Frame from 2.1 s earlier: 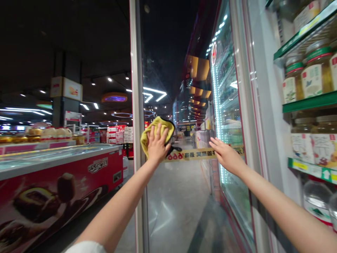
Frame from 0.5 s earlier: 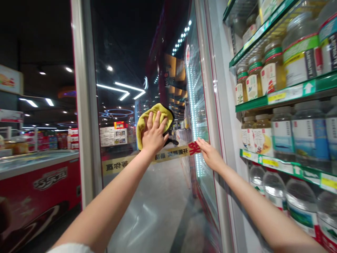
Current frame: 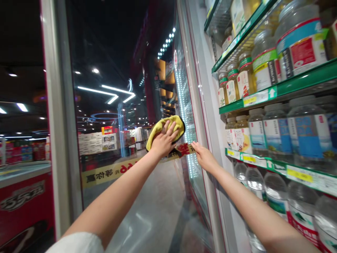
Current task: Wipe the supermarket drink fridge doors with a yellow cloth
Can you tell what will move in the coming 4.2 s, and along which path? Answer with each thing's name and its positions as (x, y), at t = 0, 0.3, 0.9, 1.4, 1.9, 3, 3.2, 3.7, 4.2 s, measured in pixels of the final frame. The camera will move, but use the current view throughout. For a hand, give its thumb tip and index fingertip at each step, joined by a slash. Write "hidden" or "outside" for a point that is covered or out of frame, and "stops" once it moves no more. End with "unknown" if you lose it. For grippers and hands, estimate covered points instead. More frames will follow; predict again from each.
yellow cloth with black trim: (166, 134) (182, 140) (184, 130) (195, 119) (199, 154) (184, 141) (170, 139) (155, 151) (140, 153)
left hand: (177, 144)/(180, 130) (189, 150)/(193, 138) (192, 135)/(195, 125) (205, 127)/(205, 118) (207, 167)/(212, 156) (191, 155)/(197, 143) (181, 149)/(182, 134) (169, 160)/(171, 144) (156, 163)/(159, 145)
right hand: (198, 153)/(189, 144) (203, 151)/(194, 142) (215, 140)/(207, 130) (222, 137)/(211, 128) (219, 144)/(210, 135) (203, 141)/(196, 131) (197, 144)/(190, 132) (189, 151)/(181, 139) (188, 150)/(181, 140)

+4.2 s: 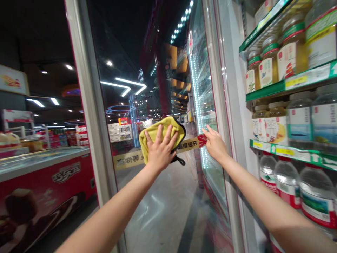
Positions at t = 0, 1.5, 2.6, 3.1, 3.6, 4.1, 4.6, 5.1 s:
yellow cloth with black trim: (162, 139) (138, 167) (139, 166) (125, 177) (127, 180) (149, 170) (167, 158) (180, 153)
left hand: (177, 149)/(180, 132) (151, 174)/(150, 155) (142, 171)/(151, 164) (135, 182)/(136, 166) (135, 185)/(137, 169) (158, 181)/(161, 164) (175, 170)/(178, 154) (188, 163)/(194, 147)
right hand: (209, 139)/(200, 128) (191, 150)/(181, 140) (187, 150)/(181, 141) (189, 150)/(182, 142) (189, 151)/(180, 140) (193, 150)/(181, 140) (207, 152)/(193, 142) (217, 157)/(204, 146)

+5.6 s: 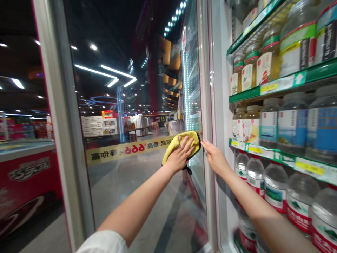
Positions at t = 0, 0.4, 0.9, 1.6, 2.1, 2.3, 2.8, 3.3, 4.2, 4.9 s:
yellow cloth with black trim: (182, 147) (186, 144) (191, 162) (199, 140) (203, 149) (204, 181) (197, 165) (185, 171) (155, 180) (116, 187)
left hand: (188, 158)/(195, 144) (194, 155)/(199, 141) (196, 168)/(204, 160) (203, 148)/(208, 136) (208, 158)/(216, 152) (208, 186)/(215, 183) (204, 172)/(210, 162) (190, 182)/(198, 172) (162, 196)/(170, 177) (137, 195)/(133, 174)
right hand: (209, 153)/(199, 142) (214, 157)/(203, 146) (220, 158)/(210, 146) (227, 155)/(217, 143) (230, 154)/(219, 144) (231, 161)/(220, 149) (224, 167)/(213, 158) (207, 164)/(199, 154) (187, 170)/(181, 158) (166, 179)/(171, 164)

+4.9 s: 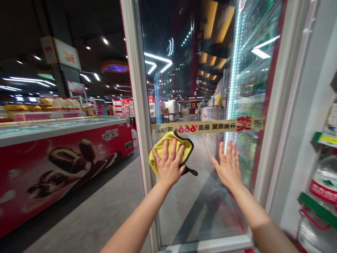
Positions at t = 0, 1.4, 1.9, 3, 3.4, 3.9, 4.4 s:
yellow cloth with black trim: (171, 153) (152, 141) (156, 175) (173, 160) (188, 156) (207, 155) (205, 163)
left hand: (186, 164)/(185, 145) (165, 150)/(165, 133) (166, 183)/(167, 169) (185, 170)/(185, 153) (198, 168)/(201, 152) (218, 165)/(222, 148) (207, 169)/(206, 147)
right hand: (212, 158)/(222, 144) (211, 159)/(222, 146) (214, 159)/(223, 145) (214, 157)/(222, 144) (218, 156)/(222, 143) (241, 160)/(236, 147) (218, 165)/(211, 153)

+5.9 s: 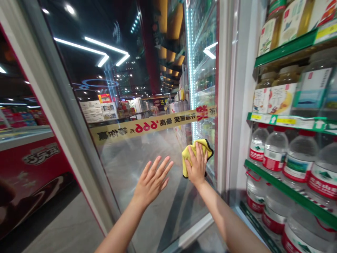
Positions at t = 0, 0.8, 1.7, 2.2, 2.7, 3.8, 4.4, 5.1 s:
yellow cloth with black trim: (197, 157) (209, 162) (219, 153) (226, 135) (226, 150) (210, 166) (189, 171) (201, 173)
left hand: (168, 177)/(174, 164) (166, 170)/(172, 159) stops
right hand: (187, 159)/(189, 146) (203, 160)/(206, 149) (216, 158)/(211, 149) (220, 136)/(220, 125) (223, 152)/(219, 141) (203, 166)/(210, 156) (184, 178)/(185, 164) (194, 177)/(193, 164)

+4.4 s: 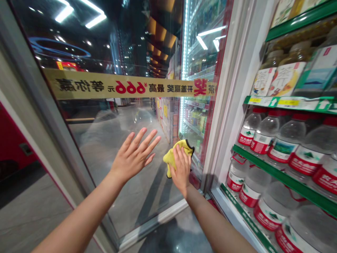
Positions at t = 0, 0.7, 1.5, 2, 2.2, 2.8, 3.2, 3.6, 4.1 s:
yellow cloth with black trim: (178, 156) (191, 157) (169, 159) (156, 154) (141, 155) (132, 164) (123, 164) (108, 158) (113, 169)
left hand: (154, 154)/(161, 139) (153, 155)/(160, 139) (145, 148)/(153, 134) (125, 196)/(129, 175) (123, 197)/(127, 177) (114, 209)/(111, 189) (118, 208)/(114, 190) (116, 215)/(113, 193) (107, 219)/(100, 198)
right hand: (172, 164)/(174, 148) (183, 162)/(183, 148) (166, 167)/(153, 158) (151, 162)/(139, 153) (137, 162)/(123, 156) (126, 173)/(114, 174) (112, 174)/(103, 177) (102, 171)/(86, 172) (108, 181)/(98, 183)

